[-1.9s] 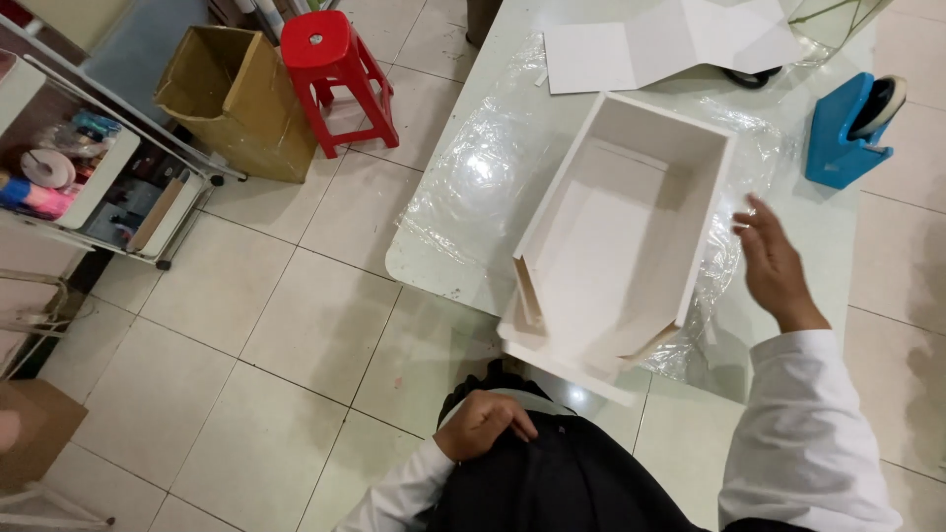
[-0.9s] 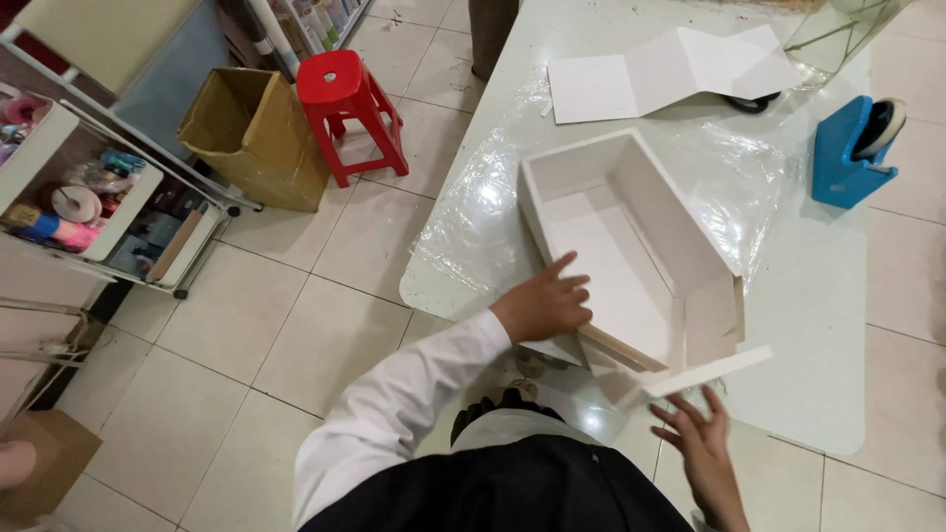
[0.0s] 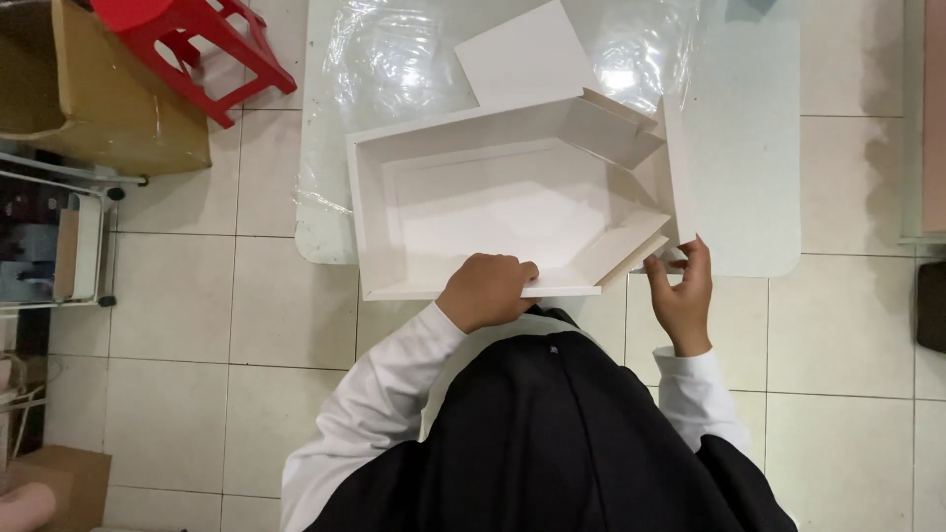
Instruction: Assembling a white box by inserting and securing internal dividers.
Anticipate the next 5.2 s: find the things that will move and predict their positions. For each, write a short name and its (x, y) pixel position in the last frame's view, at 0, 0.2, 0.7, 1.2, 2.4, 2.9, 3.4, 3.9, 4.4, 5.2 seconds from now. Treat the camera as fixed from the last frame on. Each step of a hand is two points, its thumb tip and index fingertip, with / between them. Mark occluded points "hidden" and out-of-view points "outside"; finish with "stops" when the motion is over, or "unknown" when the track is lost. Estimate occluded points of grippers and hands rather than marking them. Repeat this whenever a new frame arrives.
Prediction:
white cardboard box: (514, 199) (513, 195) (502, 192) (497, 191) (506, 197) (506, 205) (506, 199) (502, 198) (497, 193) (509, 196)
left hand: (534, 301)/(529, 280) (533, 294)/(529, 269) (545, 302)/(544, 224) (578, 139)/(615, 90) (616, 152)/(595, 133) (603, 142)/(600, 140) (571, 129)/(604, 124) (585, 146)/(600, 140) (588, 130)/(588, 129) (595, 135)/(599, 133)
right hand: (647, 260)/(682, 231) (657, 272)/(679, 274) (555, 288)/(582, 234) (552, 278)/(574, 233) (573, 265)/(572, 266) (599, 227)/(578, 216) (595, 213)/(599, 177) (589, 220)/(590, 180) (589, 221)/(590, 181) (604, 223)/(621, 199)

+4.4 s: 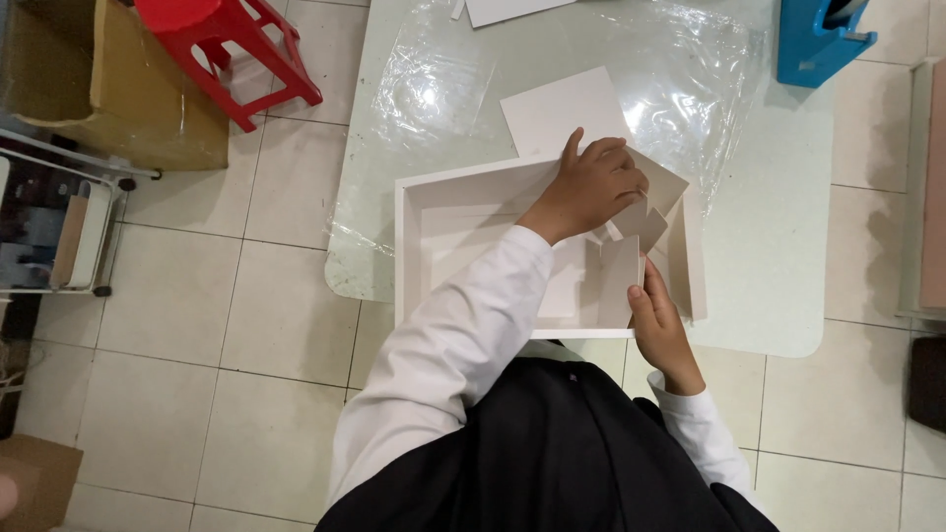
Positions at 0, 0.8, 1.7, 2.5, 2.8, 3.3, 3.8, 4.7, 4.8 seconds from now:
left hand: (639, 196)/(638, 194) (646, 201)/(650, 199) (665, 219)/(642, 215) (615, 213)/(622, 225) (614, 213)/(625, 227) (624, 218)/(627, 227) (621, 215)/(646, 203) (644, 239)/(620, 230) (643, 235)/(620, 226)
right hand: (635, 287)/(638, 247) (646, 288)/(664, 265) (674, 308)/(682, 279) (659, 270)/(668, 225) (648, 271)/(657, 227) (640, 280)/(639, 251) (643, 279)/(652, 233) (662, 252)/(647, 242) (659, 248)/(647, 259)

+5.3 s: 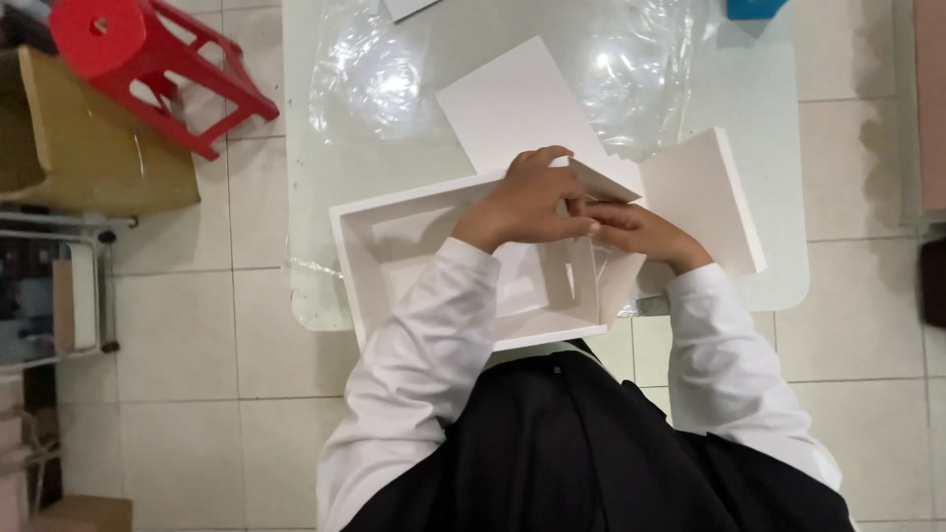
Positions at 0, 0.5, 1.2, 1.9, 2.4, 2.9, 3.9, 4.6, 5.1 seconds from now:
left hand: (593, 228)/(572, 227) (565, 225)/(574, 225) (556, 222)/(560, 230) (555, 225)/(571, 224) (563, 231)/(574, 229) (585, 250)/(584, 236) (606, 235)/(575, 227) (566, 214)/(587, 210) (578, 188)/(585, 210)
right hand: (588, 229)/(570, 216) (578, 229)/(572, 220) (580, 223)/(573, 219) (570, 227)/(563, 230) (622, 238)/(612, 237) (603, 263)/(604, 254) (616, 252)/(642, 270) (609, 273)/(622, 235) (604, 264)/(611, 230)

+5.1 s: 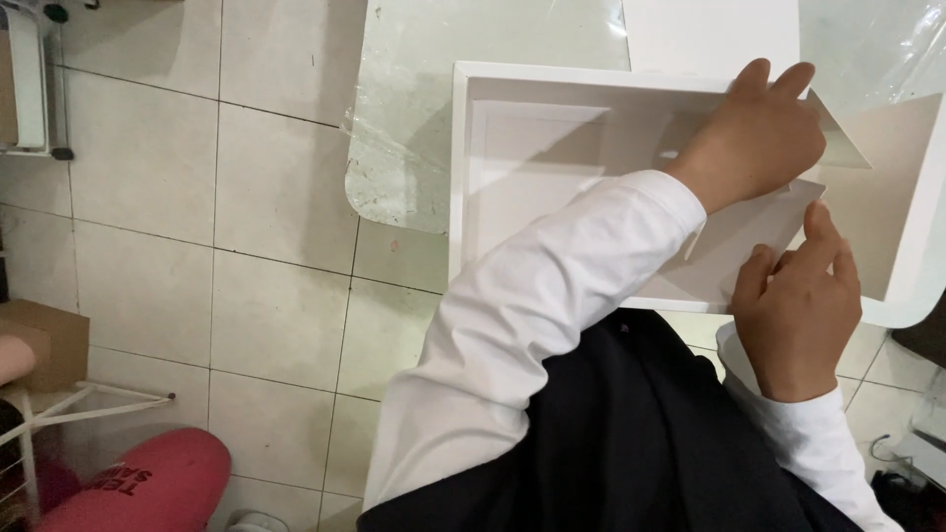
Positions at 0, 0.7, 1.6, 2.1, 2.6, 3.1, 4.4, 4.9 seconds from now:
white cardboard box: (650, 189) (648, 192) (646, 191) (644, 192) (645, 191) (641, 191) (635, 189) (629, 188)
left hand: (753, 135)/(755, 168) (745, 146)/(752, 180) (747, 146)/(751, 179) (744, 143)/(748, 177) (748, 142)/(749, 177) (744, 139)/(751, 175) (764, 172)/(744, 177) (743, 178)/(847, 135)
right hand: (781, 249)/(818, 211) (770, 257)/(804, 219) (769, 250)/(801, 207) (784, 256)/(807, 220) (781, 252)/(805, 220) (781, 247)/(800, 214) (866, 288)/(887, 229) (761, 235)/(835, 198)

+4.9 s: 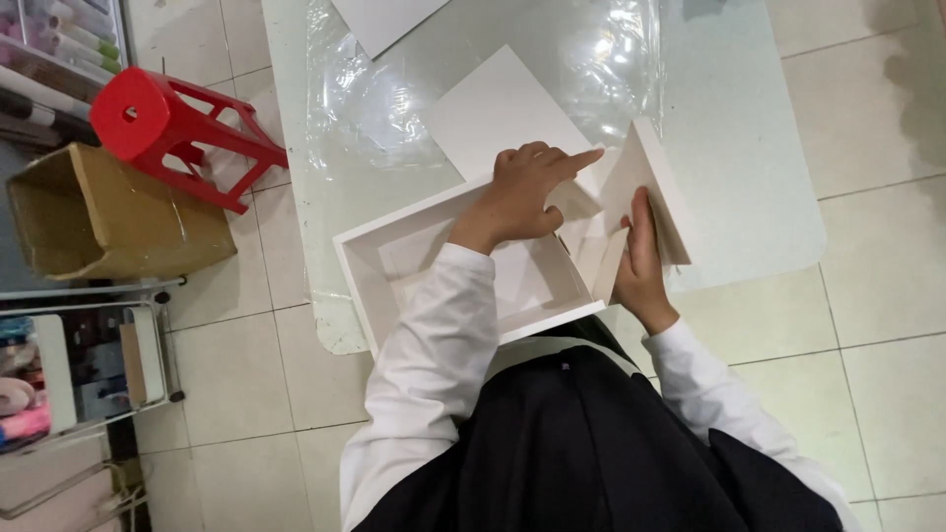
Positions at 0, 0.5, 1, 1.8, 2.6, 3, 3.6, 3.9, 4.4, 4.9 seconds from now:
white cardboard box: (488, 254) (489, 260) (494, 258) (481, 254) (475, 257) (469, 260) (466, 272) (465, 284) stops
left hand: (544, 216)/(593, 160) (577, 243)/(556, 236) (569, 239)/(552, 235) (569, 214)/(568, 172) (499, 168)/(520, 117) (505, 181)/(539, 158) (536, 289)/(511, 224) (546, 242)/(519, 218) (532, 210)/(504, 221) (507, 194)/(516, 229)
right hand: (617, 242)/(645, 194) (573, 248)/(581, 203) (694, 268)/(682, 245) (594, 244)/(575, 211) (561, 264)/(566, 222) (552, 261)/(572, 219) (550, 270)/(565, 218) (553, 248)/(553, 205) (595, 224)/(557, 202) (573, 227)/(546, 206)

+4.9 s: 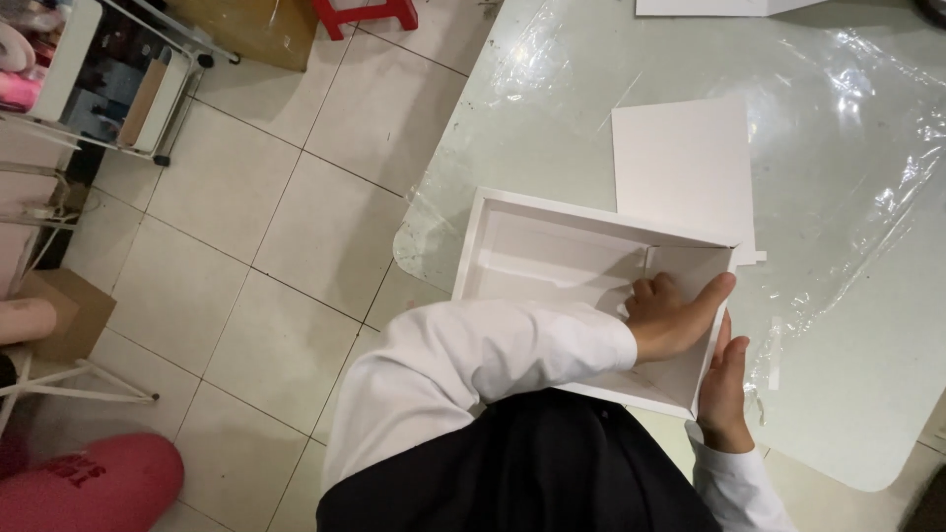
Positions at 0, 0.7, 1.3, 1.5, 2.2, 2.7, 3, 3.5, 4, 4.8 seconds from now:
white cardboard box: (591, 303) (584, 297) (579, 296) (576, 300) (566, 298) (565, 300) (561, 299) (564, 295) stops
left hand: (734, 274)/(666, 286) (722, 258)/(664, 282) (716, 267)/(678, 305) (706, 287)/(665, 322) (634, 374)/(630, 381) (604, 344)/(635, 353) (596, 365)/(638, 359) (598, 365)/(639, 360) (609, 364)/(644, 353) (617, 369)/(636, 354)
right hand: (747, 337)/(710, 287) (734, 326)/(705, 275) (708, 329)/(704, 290) (711, 336)/(706, 298) (706, 328)/(702, 289) (709, 328)/(703, 287) (704, 332)/(703, 294) (695, 324)/(711, 280) (725, 305)/(717, 268) (650, 283)/(715, 248)

